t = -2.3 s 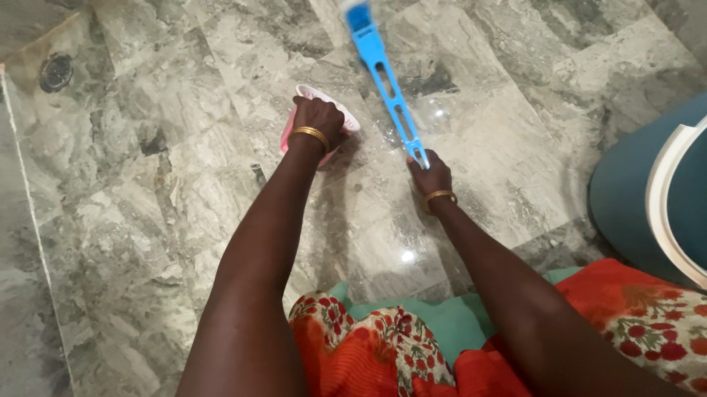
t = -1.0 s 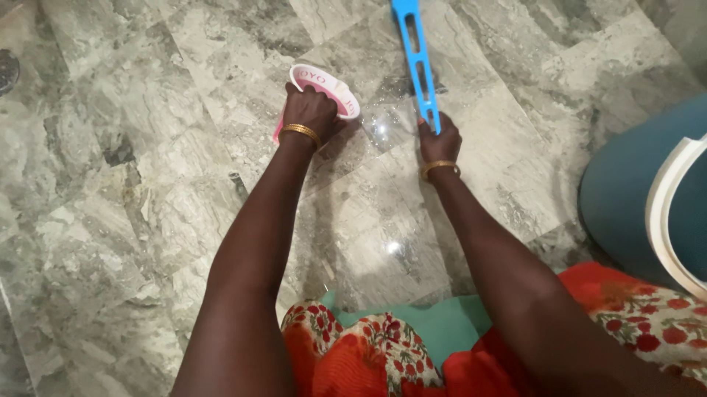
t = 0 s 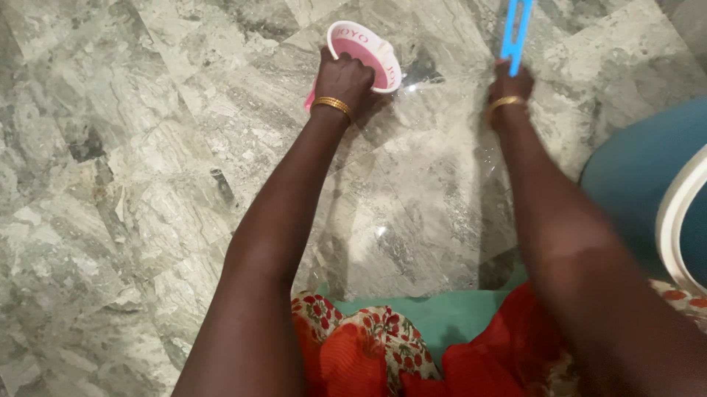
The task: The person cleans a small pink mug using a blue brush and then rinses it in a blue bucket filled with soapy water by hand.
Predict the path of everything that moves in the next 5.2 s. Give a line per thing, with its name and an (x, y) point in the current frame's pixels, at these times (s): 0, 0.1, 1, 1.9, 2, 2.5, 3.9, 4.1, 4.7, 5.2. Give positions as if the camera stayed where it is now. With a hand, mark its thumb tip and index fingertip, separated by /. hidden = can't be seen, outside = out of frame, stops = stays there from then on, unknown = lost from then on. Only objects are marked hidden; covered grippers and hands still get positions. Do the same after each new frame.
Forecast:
pink mug with white rim: (358, 66) (373, 60) (411, 45) (399, 61) (399, 62) (379, 42) (362, 46) (343, 56) (318, 70) (272, 90)
blue long-handled brush: (517, 18) (493, 28) (552, 77) (554, 55) (557, 51) (522, 3) outside (391, 17) (350, 42) (339, 51)
left hand: (387, 101)/(362, 88) (393, 94)/(376, 83) (404, 94)/(393, 91) (410, 102)/(394, 94) (410, 102)/(394, 95) (389, 82)/(378, 79) (377, 81)/(364, 79) (352, 78)/(353, 82) (326, 90)/(330, 91) (304, 85)/(305, 81)
right hand: (502, 59)/(502, 65) (478, 78)/(474, 85) (448, 121)/(451, 126) (473, 100)/(459, 100) (473, 95)/(457, 96) (473, 52)/(455, 58) (463, 62)/(460, 54) (431, 88)/(430, 81) (409, 108)/(402, 99) (404, 111)/(400, 103)

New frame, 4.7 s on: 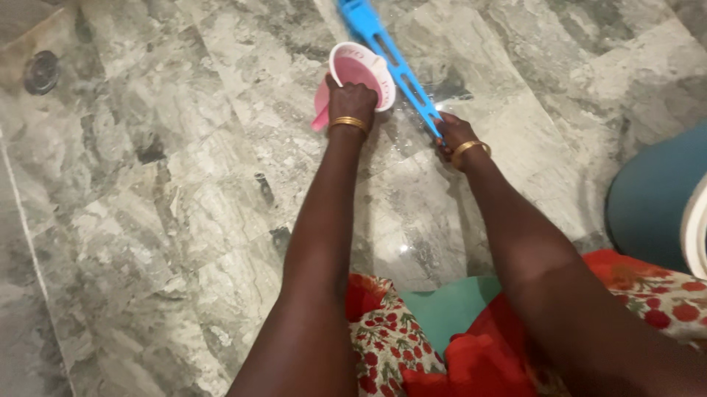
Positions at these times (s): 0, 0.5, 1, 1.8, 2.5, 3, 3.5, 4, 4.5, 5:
pink mug with white rim: (356, 84) (312, 101) (349, 81) (361, 85) (388, 80) (391, 70) (399, 50) (424, 32) (485, 7) outside
blue long-handled brush: (390, 60) (378, 67) (383, 55) (390, 57) (378, 102) stops
left hand: (362, 103)/(365, 104) (342, 98)/(342, 94) (361, 95)/(363, 96) (378, 107)/(367, 103) (392, 113)/(377, 111) (397, 108)/(384, 105) (402, 92)/(396, 92) (421, 78)/(420, 79) (459, 67)/(453, 66) (706, 58)/(690, 34)
right hand: (440, 123)/(432, 114) (435, 125)/(431, 118) (432, 121)/(431, 116) (433, 130)/(436, 130) (435, 107)/(438, 73) (412, 104)/(400, 71) (433, 88)/(427, 79) (468, 72)/(467, 63) (522, 67)/(533, 59) outside

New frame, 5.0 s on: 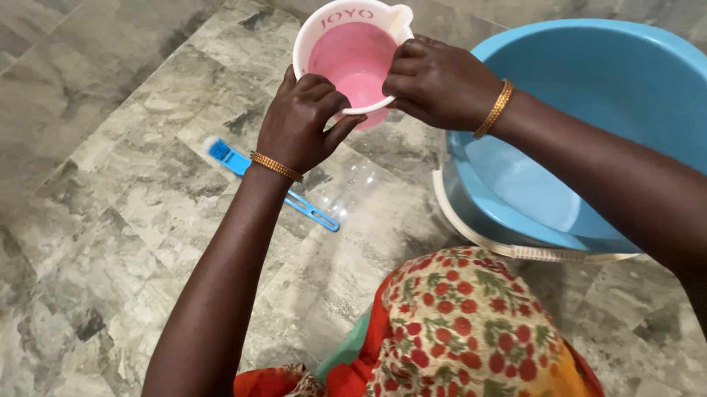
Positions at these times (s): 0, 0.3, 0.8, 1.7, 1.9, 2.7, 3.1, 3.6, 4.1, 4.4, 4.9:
pink mug with white rim: (351, 60) (414, 56) (560, 79) (548, 133) (541, 143) (542, 184) (544, 185) (529, 162) (540, 121) (546, 91) (553, 85)
left hand: (356, 119)/(339, 113) (413, 122)/(390, 113) (528, 146)/(515, 132) (503, 147)/(506, 152) (488, 154)/(497, 155) (486, 156)/(500, 149) (484, 152)/(489, 153) (515, 130)/(518, 128) (545, 146)/(528, 125) (527, 129)/(521, 94) (526, 135)/(512, 109)
right hand: (392, 109)/(396, 96) (453, 115)/(453, 102) (585, 143)/(585, 128) (569, 157)/(571, 156) (554, 155)/(558, 154) (529, 186)/(518, 182) (534, 188)/(520, 184) (549, 167)/(544, 168) (552, 143)/(554, 134) (554, 122)/(556, 113) (565, 119)/(567, 112)

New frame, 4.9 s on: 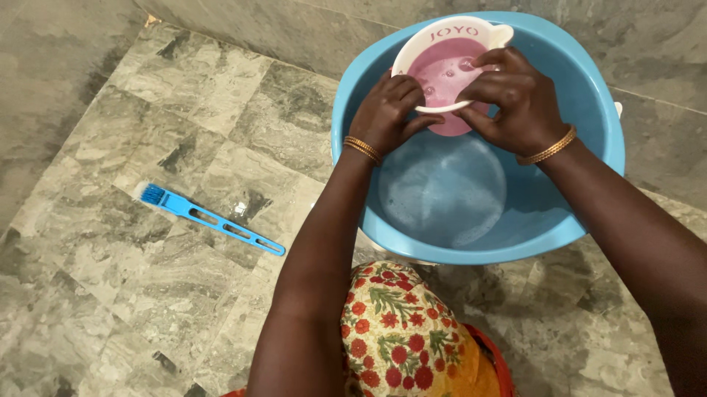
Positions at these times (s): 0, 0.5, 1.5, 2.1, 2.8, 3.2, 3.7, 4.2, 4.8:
pink mug with white rim: (450, 72) (453, 69) (355, 64) (208, 176) (190, 233) (197, 237) (209, 249) (203, 241) (188, 213)
blue long-handled brush: (205, 217) (205, 217) (205, 217) (205, 217) (205, 217) (205, 217) (209, 199) (201, 198) (194, 184)
left hand: (438, 123)/(420, 99) (444, 121)/(424, 102) (363, 129)/(330, 111) (233, 222)/(206, 220) (210, 263)/(195, 265) (216, 264)/(204, 265) (224, 274)/(214, 276) (223, 263)/(212, 266) (209, 232)/(200, 236)
right hand: (464, 105)/(464, 98) (466, 107)/(475, 101) (384, 117)/(402, 84) (263, 199)/(250, 178) (213, 184)/(215, 181) (224, 195)/(227, 192) (256, 211)/(259, 208) (269, 225)/(260, 210) (269, 213)/(264, 198)

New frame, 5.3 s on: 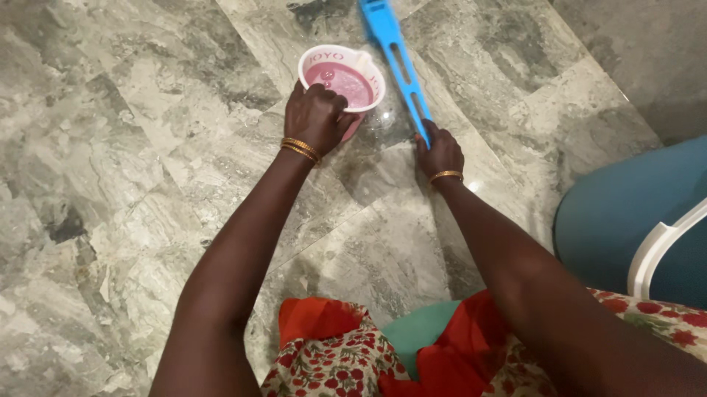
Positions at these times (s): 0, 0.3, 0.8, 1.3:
pink mug with white rim: (340, 84) (360, 83) (367, 50) (350, 57)
blue long-handled brush: (402, 66) (396, 73) (429, 89) (401, 68)
left hand: (355, 115)/(340, 115) (372, 119)/(359, 111) (388, 70)/(384, 71) (370, 81)/(355, 75)
right hand: (416, 138)/(422, 122) (420, 147)/(426, 132) (453, 158)/(456, 143) (415, 138)/(418, 125)

